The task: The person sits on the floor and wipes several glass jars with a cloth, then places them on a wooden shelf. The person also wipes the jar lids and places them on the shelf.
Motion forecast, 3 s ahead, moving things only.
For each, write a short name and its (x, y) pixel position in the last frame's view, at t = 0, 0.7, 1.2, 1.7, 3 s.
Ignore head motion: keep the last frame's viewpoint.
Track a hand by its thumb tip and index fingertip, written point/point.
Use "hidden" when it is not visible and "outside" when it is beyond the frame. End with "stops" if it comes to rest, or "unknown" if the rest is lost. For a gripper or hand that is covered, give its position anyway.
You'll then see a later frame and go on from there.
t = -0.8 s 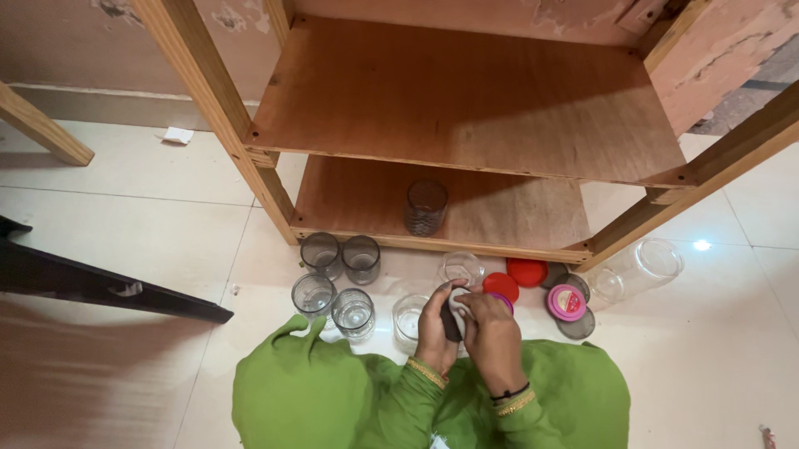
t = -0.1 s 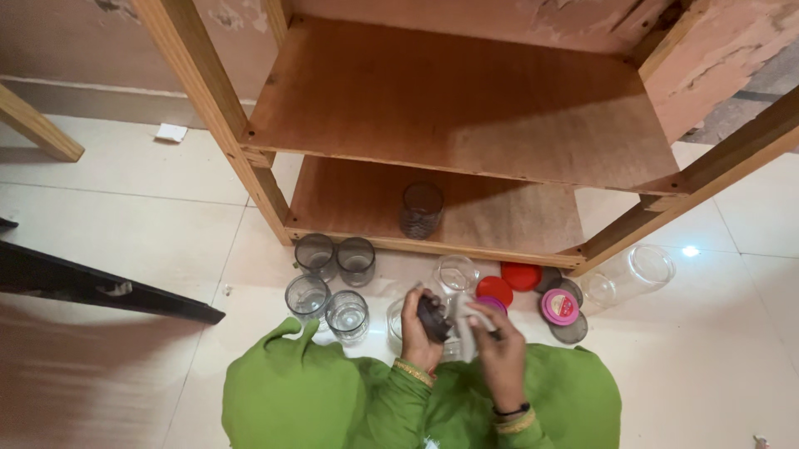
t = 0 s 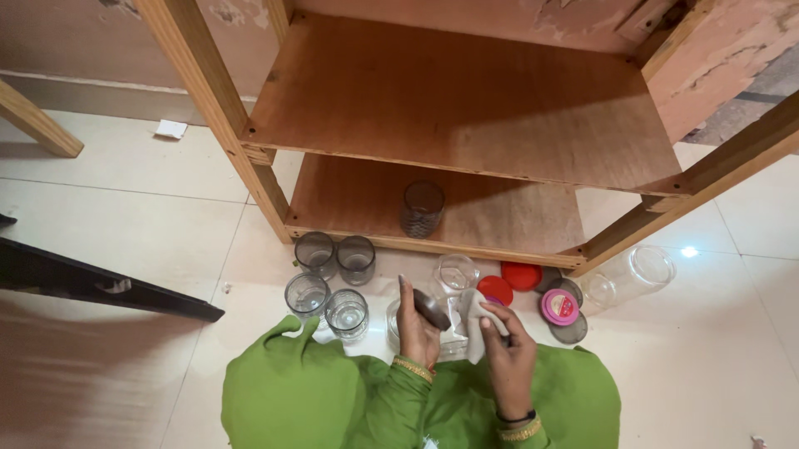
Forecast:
dark grey round lid: (429, 309) (448, 292) (451, 287) (450, 288) (454, 301)
white cloth: (478, 322) (462, 293) (456, 299) (447, 291) (474, 292)
left hand: (406, 284)/(421, 290) (432, 290)/(447, 283) (432, 284)/(450, 278) (429, 289)/(445, 286) (441, 295)/(454, 285)
right hand: (482, 321)/(481, 306) (466, 315)/(458, 296) (468, 322)/(455, 298) (450, 319)/(442, 297) (469, 305)/(468, 288)

